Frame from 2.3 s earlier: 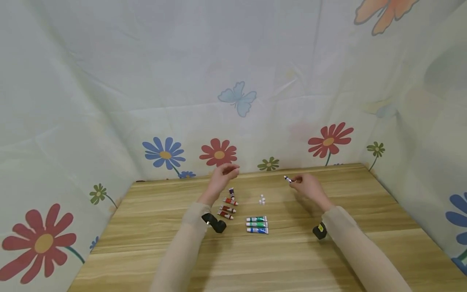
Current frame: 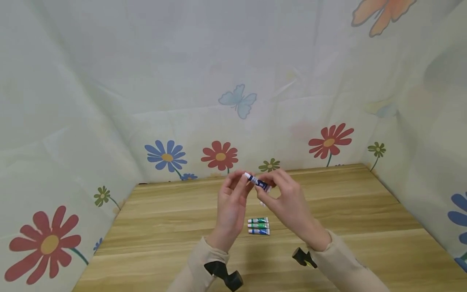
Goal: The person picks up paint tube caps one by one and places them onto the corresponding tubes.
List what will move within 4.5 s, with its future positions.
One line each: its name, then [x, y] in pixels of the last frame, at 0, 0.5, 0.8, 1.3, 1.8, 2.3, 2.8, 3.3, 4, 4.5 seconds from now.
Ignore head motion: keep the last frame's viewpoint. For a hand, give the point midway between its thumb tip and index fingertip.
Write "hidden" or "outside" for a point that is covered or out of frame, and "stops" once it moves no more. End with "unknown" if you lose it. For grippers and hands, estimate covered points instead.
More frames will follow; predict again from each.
dark blue paint tube: [259, 183] [254, 189] [254, 191] [256, 202] [259, 216] [260, 222] [258, 217] [258, 217] [257, 214] [257, 211]
small white cap: [247, 174] [246, 182] [245, 184] [242, 198] [246, 216] [247, 223] [243, 217] [245, 217] [244, 214] [246, 211]
left hand: [241, 174] [242, 180] [241, 184] [242, 201] [246, 217] [245, 221] [242, 221] [243, 218] [243, 216] [244, 213]
right hand: [253, 185] [251, 191] [251, 195] [251, 204] [253, 217] [255, 222] [252, 219] [253, 218] [253, 216] [254, 212]

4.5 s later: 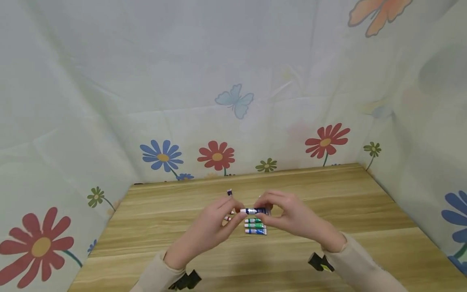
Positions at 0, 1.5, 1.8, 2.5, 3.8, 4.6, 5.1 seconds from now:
dark blue paint tube: [255, 211] [253, 201] [254, 200] [251, 189] [254, 206] [255, 214] [255, 215]
small white cap: [243, 211] [241, 201] [241, 200] [238, 189] [245, 207] [246, 215] [246, 216]
left hand: [241, 213] [238, 203] [237, 203] [235, 190] [242, 204] [243, 212] [242, 214]
right hand: [251, 213] [248, 203] [249, 203] [257, 185] [256, 202] [257, 209] [257, 211]

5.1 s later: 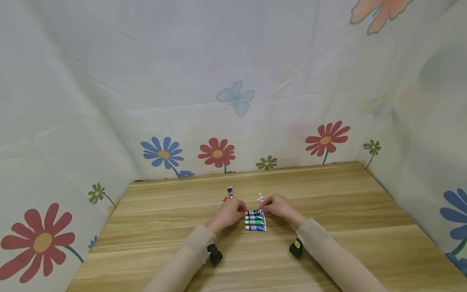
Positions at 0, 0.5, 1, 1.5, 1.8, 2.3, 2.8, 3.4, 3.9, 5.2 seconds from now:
purple paint tube: [230, 191] [230, 191] [230, 191] [230, 191] [230, 191] [230, 190] [229, 193] [224, 196] [222, 198] [222, 170]
left hand: [242, 211] [240, 210] [225, 201] [221, 191] [223, 187] [226, 188] [224, 192] [219, 197] [217, 197] [219, 171]
right hand: [257, 208] [257, 208] [265, 205] [264, 199] [263, 198] [265, 197] [265, 198] [265, 198] [262, 198] [259, 180]

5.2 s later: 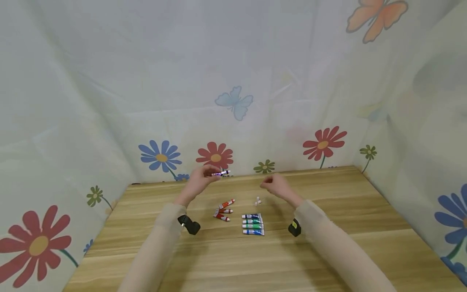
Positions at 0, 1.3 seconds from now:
purple paint tube: [220, 174] [235, 143]
left hand: [217, 174] [226, 145]
right hand: [256, 183] [276, 140]

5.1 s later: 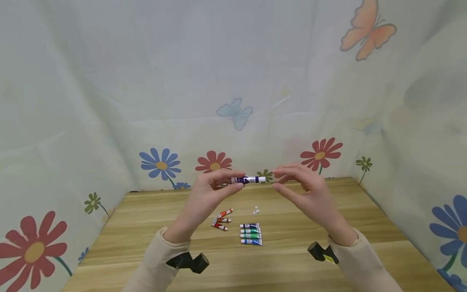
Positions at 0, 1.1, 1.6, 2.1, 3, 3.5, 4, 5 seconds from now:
purple paint tube: [247, 180] [252, 186] [250, 189] [251, 188] [249, 185] [249, 185] [248, 181] [248, 190]
small white cap: [263, 179] [267, 187] [265, 191] [264, 189] [263, 185] [263, 184] [260, 180] [258, 190]
left hand: [239, 180] [246, 187] [243, 187] [245, 190] [244, 186] [245, 187] [239, 183] [238, 190]
right hand: [268, 180] [264, 188] [262, 194] [261, 189] [259, 187] [259, 187] [257, 181] [252, 188]

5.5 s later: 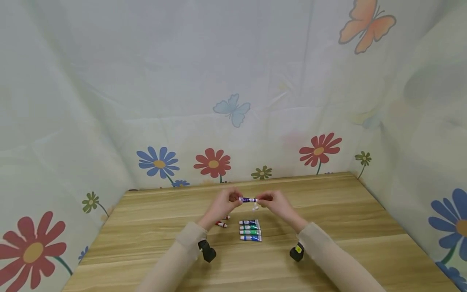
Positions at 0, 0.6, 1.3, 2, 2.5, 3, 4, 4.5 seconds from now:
purple paint tube: [247, 200] [247, 214] stops
small white cap: [257, 200] [256, 213] stops
left hand: [238, 198] [237, 211] [237, 214] [237, 214] [237, 214] [237, 214] [212, 212] [210, 219]
right hand: [252, 199] [252, 213] [251, 214] [251, 214] [251, 214] [251, 215] [274, 209] [285, 205]

